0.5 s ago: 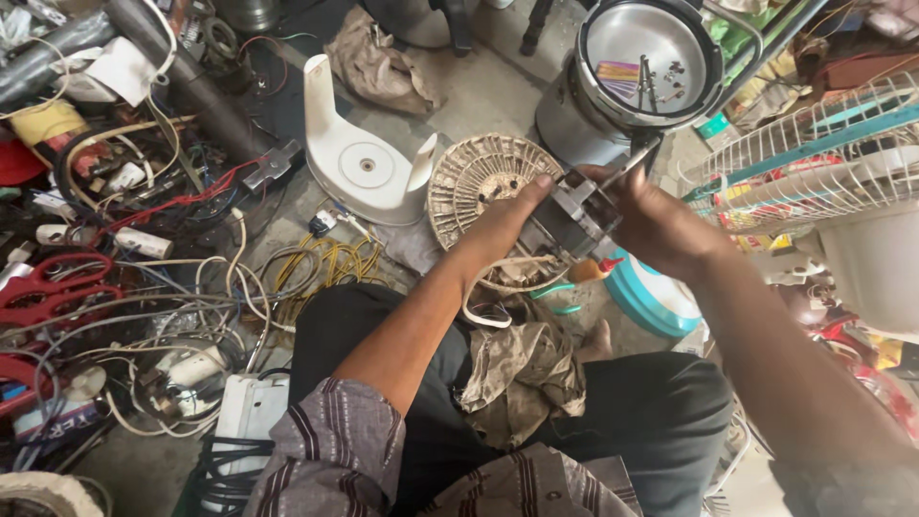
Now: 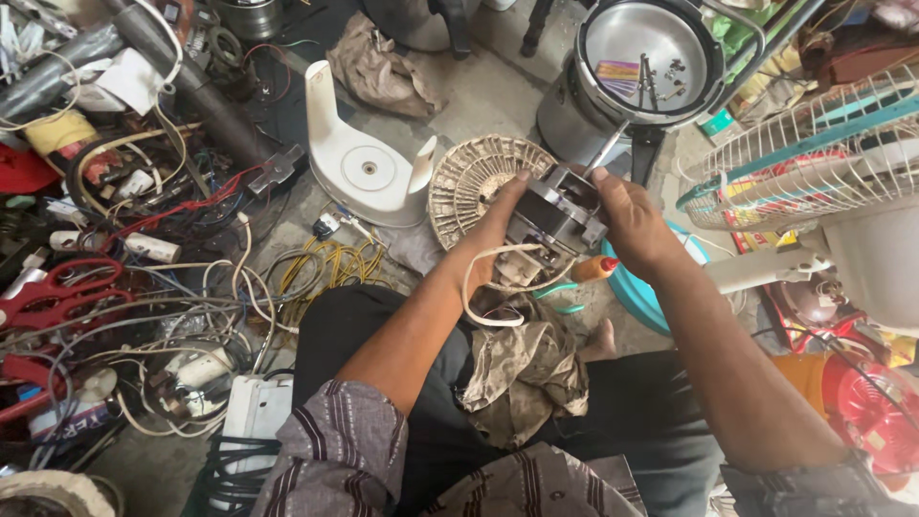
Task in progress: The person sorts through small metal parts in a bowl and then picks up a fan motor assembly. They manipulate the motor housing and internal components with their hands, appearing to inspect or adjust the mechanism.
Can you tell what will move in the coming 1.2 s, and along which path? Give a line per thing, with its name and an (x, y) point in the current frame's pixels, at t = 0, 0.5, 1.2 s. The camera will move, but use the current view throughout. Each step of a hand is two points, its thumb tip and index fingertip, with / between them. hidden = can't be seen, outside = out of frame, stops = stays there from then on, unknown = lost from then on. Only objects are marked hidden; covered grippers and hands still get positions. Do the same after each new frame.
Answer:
left hand: (520, 174)/(552, 194) (530, 178)/(555, 200) (540, 187)/(537, 198)
right hand: (602, 171)/(586, 195) (595, 181)/(570, 178) (618, 161)/(583, 154)

